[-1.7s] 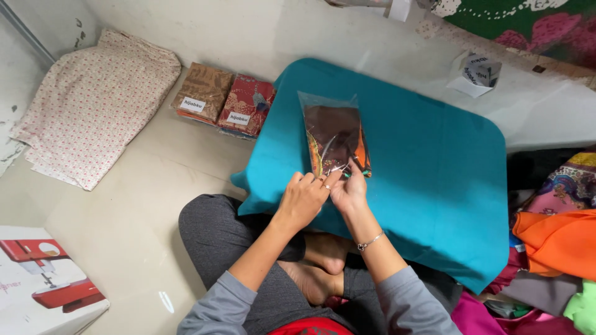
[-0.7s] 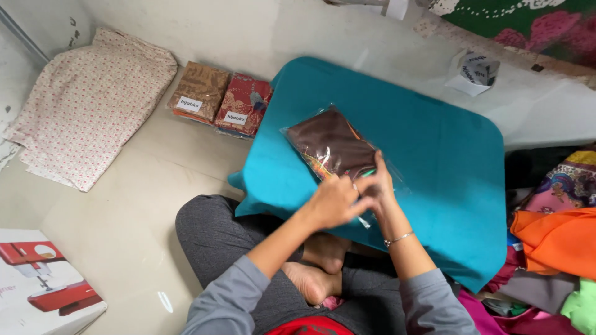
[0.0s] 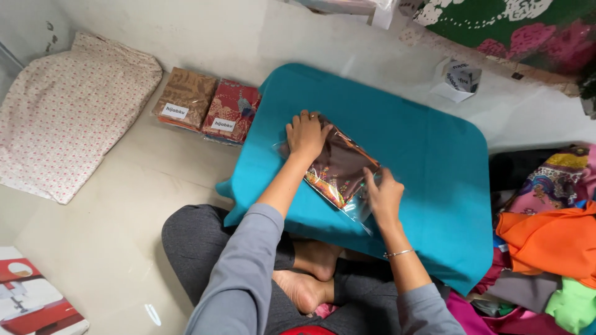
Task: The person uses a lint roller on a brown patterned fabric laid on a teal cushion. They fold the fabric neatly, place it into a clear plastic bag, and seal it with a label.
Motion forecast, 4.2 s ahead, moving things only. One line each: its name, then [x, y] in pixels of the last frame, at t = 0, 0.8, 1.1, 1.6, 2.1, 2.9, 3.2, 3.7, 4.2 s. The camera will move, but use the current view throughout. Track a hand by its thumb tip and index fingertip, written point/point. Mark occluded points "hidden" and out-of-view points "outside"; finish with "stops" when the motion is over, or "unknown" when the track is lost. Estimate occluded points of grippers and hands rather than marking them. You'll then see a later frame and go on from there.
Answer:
folded brown patterned fabric: [335, 166] [333, 159] [332, 159] [330, 159] [328, 158] [347, 162] [322, 182] [326, 158] [325, 162]
clear plastic bag: [336, 168] [336, 168] [334, 165] [333, 165] [336, 168] [346, 162] [316, 162] [330, 164] [321, 162]
left hand: [330, 127]/[314, 116] [339, 155]/[341, 140] [336, 153]/[341, 130] [336, 140]/[340, 119] [341, 146]/[337, 122] [328, 157]/[337, 142] [299, 132]/[308, 128] [364, 182]/[366, 158] [348, 187]/[347, 158]
right hand: [364, 168]/[373, 176] [350, 190]/[353, 182] [369, 189]/[365, 174] [358, 177]/[351, 163] [343, 183]/[351, 152] [387, 184]/[389, 177] [365, 195]/[365, 203] [403, 219]/[397, 215] [347, 205]/[354, 180]

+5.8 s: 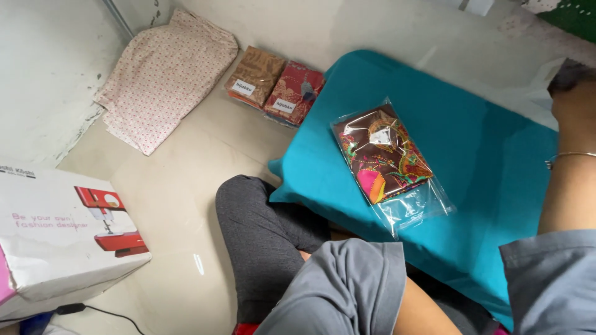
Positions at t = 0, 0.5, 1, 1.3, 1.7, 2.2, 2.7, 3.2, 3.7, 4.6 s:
folded brown patterned fabric: [382, 154] [382, 154] [382, 154] [382, 154] [382, 154] [387, 172] stops
clear plastic bag: [389, 166] [389, 166] [389, 166] [381, 158] [378, 156] [382, 175] [386, 176] [386, 176] [387, 180] [389, 181]
white hijabku label: hidden hidden [544, 139] [468, 231] [424, 234] [403, 192] [399, 185] [394, 184] [386, 169] [377, 144]
right hand: [559, 76]/[565, 77] [552, 77]/[569, 79] [547, 145]/[552, 150] [472, 233]/[481, 232] [424, 237]/[431, 234] [408, 195]/[415, 200] [394, 217]/[399, 198] [387, 213]/[391, 189] [381, 206]/[382, 181] [373, 180]/[377, 153]

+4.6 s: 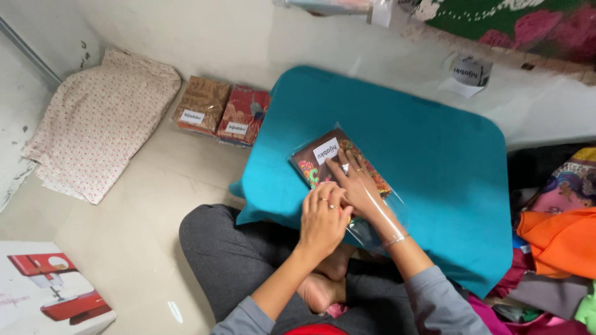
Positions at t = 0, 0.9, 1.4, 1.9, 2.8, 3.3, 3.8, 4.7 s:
folded brown patterned fabric: [339, 172] [337, 171] [403, 192] [385, 192] [360, 169] [358, 174] [362, 178] [364, 171]
clear plastic bag: [347, 183] [346, 181] [416, 176] [395, 172] [359, 183] [358, 183] [364, 177] [365, 174]
white hijabku label: [326, 151] [325, 151] [364, 193] [351, 204] hidden hidden hidden hidden
left hand: [351, 207]/[343, 191] [375, 209]/[398, 174] [419, 160]/[402, 157] [387, 142]/[387, 149] [330, 224]/[335, 215] [323, 228]/[329, 217] [332, 189]/[327, 190] [336, 184]/[331, 185]
right hand: [329, 185]/[328, 160] [401, 244]/[394, 233] [430, 218]/[462, 183] [444, 181]/[452, 186] [382, 239]/[380, 227] [381, 241]/[378, 235] [391, 209]/[386, 212] [342, 163]/[350, 142]

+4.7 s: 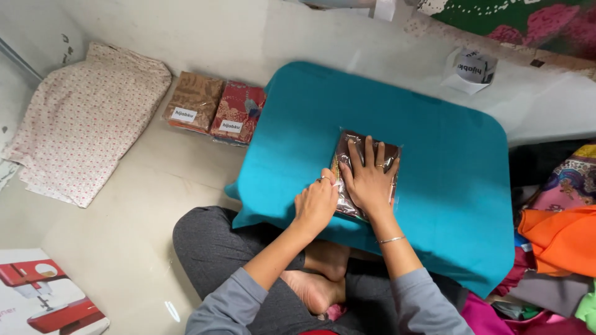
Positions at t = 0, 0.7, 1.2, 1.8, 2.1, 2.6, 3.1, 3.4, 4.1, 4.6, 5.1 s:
folded brown patterned fabric: [365, 175] [364, 177] [364, 180] [363, 178] [362, 177] [363, 167] [356, 170] [335, 169] [329, 169] [328, 171] [331, 173]
clear plastic bag: [365, 175] [364, 177] [364, 180] [363, 178] [362, 177] [363, 167] [356, 170] [335, 169] [329, 169] [328, 171] [331, 173]
white hijabku label: hidden hidden hidden hidden hidden hidden [340, 203] [327, 197] [329, 192] [329, 189] [329, 198]
left hand: [337, 188]/[331, 189] [332, 188]/[327, 187] [368, 186]/[361, 162] [364, 184]/[358, 158] [347, 232]/[350, 204] [341, 199]/[336, 186] [347, 143]/[342, 140] [326, 128]/[323, 137] [312, 136]/[309, 139] [330, 145]/[323, 127] [324, 137]/[315, 129]
right hand: [342, 164]/[350, 143] [341, 165]/[349, 144] [365, 161]/[378, 138] [368, 169]/[380, 139] [372, 235]/[376, 217] [384, 209]/[384, 203] [389, 162]/[401, 121] [369, 140]/[379, 126] [312, 164]/[326, 131] [320, 169]/[327, 139] [358, 145]/[374, 132]

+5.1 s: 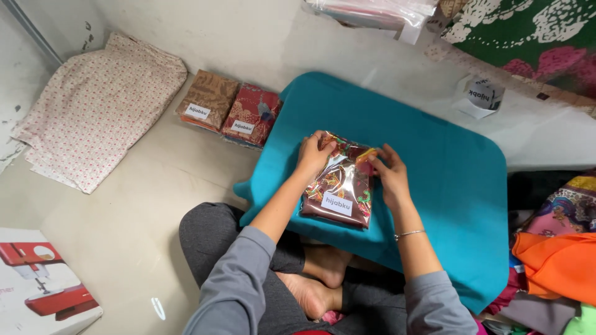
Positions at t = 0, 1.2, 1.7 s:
folded brown patterned fabric: [340, 181] [206, 132] [223, 173]
clear plastic bag: [340, 181] [206, 132] [223, 173]
white hijabku label: [336, 205] [192, 167] [213, 190]
left hand: [336, 145]/[328, 136] [207, 122]/[198, 110] [224, 154]/[215, 148]
right hand: [369, 156]/[384, 145] [347, 185]/[346, 172] [341, 193]/[339, 186]

